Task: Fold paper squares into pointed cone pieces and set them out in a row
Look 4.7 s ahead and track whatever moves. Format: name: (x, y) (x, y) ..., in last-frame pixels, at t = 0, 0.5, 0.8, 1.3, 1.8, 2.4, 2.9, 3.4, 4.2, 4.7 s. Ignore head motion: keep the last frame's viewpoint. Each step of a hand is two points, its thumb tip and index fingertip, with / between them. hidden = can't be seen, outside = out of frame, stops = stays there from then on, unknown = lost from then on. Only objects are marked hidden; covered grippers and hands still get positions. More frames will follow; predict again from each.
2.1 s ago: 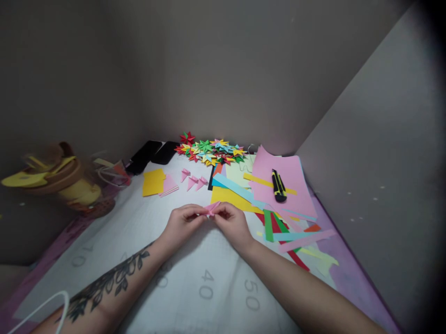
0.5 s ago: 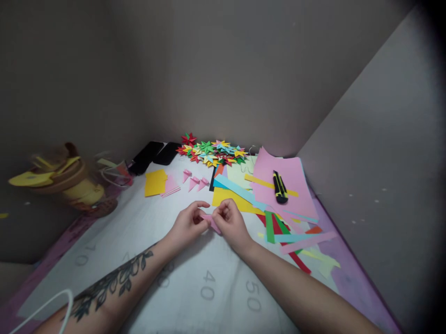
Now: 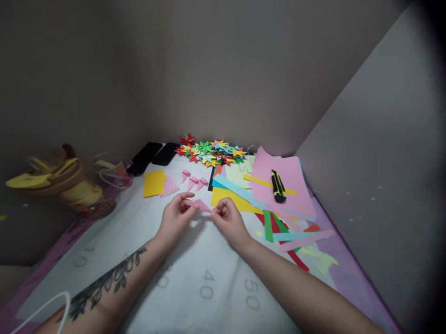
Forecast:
pink folded paper cone: (200, 206) (209, 211) (211, 212) (213, 215) (211, 209) (211, 214) (209, 216) stops
left hand: (198, 205)/(194, 196) (203, 210)/(205, 208) (202, 212)/(207, 210) (206, 215)/(208, 219) (204, 213)/(206, 213) (205, 215)/(208, 214) (206, 215)/(209, 216) (209, 218)/(210, 217) (210, 220)/(211, 223) (207, 216)/(207, 220)
right hand: (212, 213)/(219, 209) (214, 215)/(213, 206) (217, 212)/(213, 203) (218, 205)/(214, 212) (220, 203)/(214, 209) (214, 211)/(215, 210) (215, 214)/(213, 217) (214, 216)/(212, 220) (213, 219)/(213, 222) (214, 217)/(210, 219)

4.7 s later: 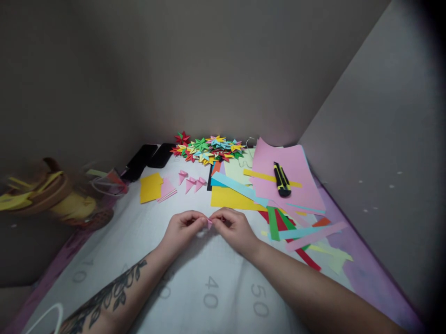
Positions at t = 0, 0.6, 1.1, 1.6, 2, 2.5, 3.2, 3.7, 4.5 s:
pink folded paper cone: (209, 223) (209, 223) (207, 219) (208, 219) (209, 222) (212, 216) (209, 225) (205, 217) (214, 215)
left hand: (206, 220)/(207, 224) (207, 220)/(206, 224) (213, 230)/(211, 219) (202, 215)/(201, 223) (205, 218)/(204, 226) (200, 214)/(199, 222) (207, 221)/(208, 228) (197, 211)/(197, 218) (199, 212)/(199, 211)
right hand: (214, 220)/(210, 223) (213, 220)/(211, 226) (215, 218)/(215, 223) (216, 216)/(218, 223) (215, 216)/(216, 220) (219, 212)/(220, 218) (213, 223)/(212, 229) (216, 218)/(217, 223) (220, 213)/(223, 212)

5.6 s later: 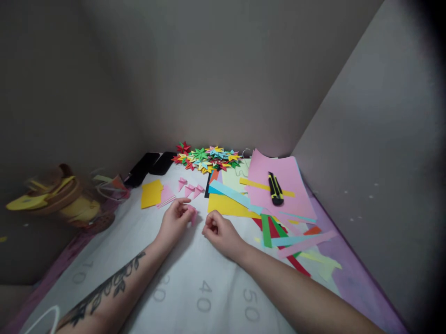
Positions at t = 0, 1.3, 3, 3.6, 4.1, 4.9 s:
pink folded paper cone: (193, 216) (199, 203) stops
stack of yellow paper squares: (151, 194) (150, 192) (139, 189) (162, 212) (164, 215) (138, 193)
left hand: (195, 208)/(192, 202) (156, 197)/(159, 197) (148, 202)/(145, 184) (173, 214)/(175, 193) (167, 210)/(170, 204) (140, 199)/(145, 189)

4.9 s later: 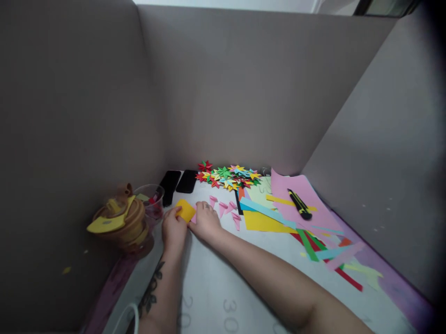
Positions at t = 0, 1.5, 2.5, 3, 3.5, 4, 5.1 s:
stack of yellow paper squares: (185, 211) (178, 207) (183, 215) (192, 220) (187, 217) hidden (199, 223)
pink paper square: (194, 219) (200, 201) (182, 205) (191, 210) (184, 208) hidden (197, 214)
pale green paper square: hidden (197, 218) (216, 199) (226, 189) (225, 209) (225, 233) (225, 233)
pale green paper square: hidden hidden hidden hidden hidden (218, 195) (241, 241)
left hand: (178, 217)/(182, 207) (176, 213)/(178, 204) (177, 212)/(168, 203) (185, 214)/(176, 203) (181, 213)/(173, 204) unknown
right hand: (190, 221)/(195, 207) (203, 206)/(197, 199) (196, 222)/(196, 221) (227, 197)/(224, 193) (209, 222)/(204, 220) (224, 198)/(223, 202) (250, 235)/(252, 241)

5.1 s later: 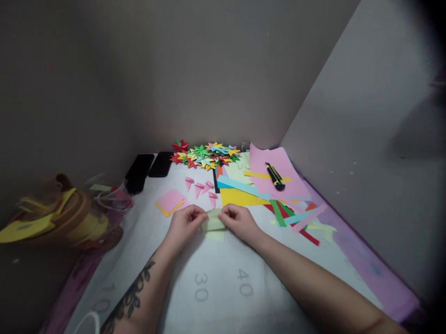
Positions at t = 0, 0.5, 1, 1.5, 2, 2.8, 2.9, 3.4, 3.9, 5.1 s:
pale green paper square: (215, 236) (217, 225) (214, 230) (217, 212) (222, 218) (223, 222) stops
pale green paper square: (214, 220) (184, 204) stops
left hand: (205, 214)/(204, 216) (205, 220)/(208, 209) (206, 219)/(211, 209) (207, 210)/(206, 207) (211, 214)/(210, 213) (221, 227)/(219, 223) (220, 225)/(218, 228) (220, 226)/(214, 232) stops
right hand: (221, 214)/(224, 219) (219, 235)/(220, 216) (222, 229)/(221, 227) (233, 221)/(222, 218) (238, 218)/(227, 218) (229, 222)/(234, 224) (228, 223)/(233, 224) (229, 222)/(235, 224) stops

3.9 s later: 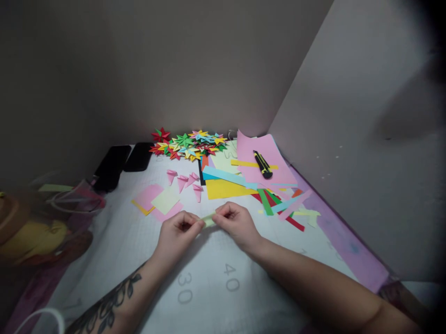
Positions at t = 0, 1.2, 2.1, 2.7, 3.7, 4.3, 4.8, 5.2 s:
pale green paper square: (208, 221) (208, 221) (208, 221) (207, 216) (208, 221) (211, 222) (208, 213) (207, 210)
left hand: (202, 222)/(196, 231) (201, 222)/(195, 231) (201, 221)/(194, 232) (202, 220)/(200, 223) (203, 222)/(196, 228) (205, 228)/(202, 222) (204, 221)/(196, 216) (202, 219)/(195, 212)
right hand: (213, 217)/(219, 219) (212, 217)/(221, 216) (213, 217)/(221, 216) (217, 215)/(218, 217) (217, 218)/(220, 220) (218, 215)/(220, 216) (207, 218)/(211, 221) (218, 207)/(220, 208)

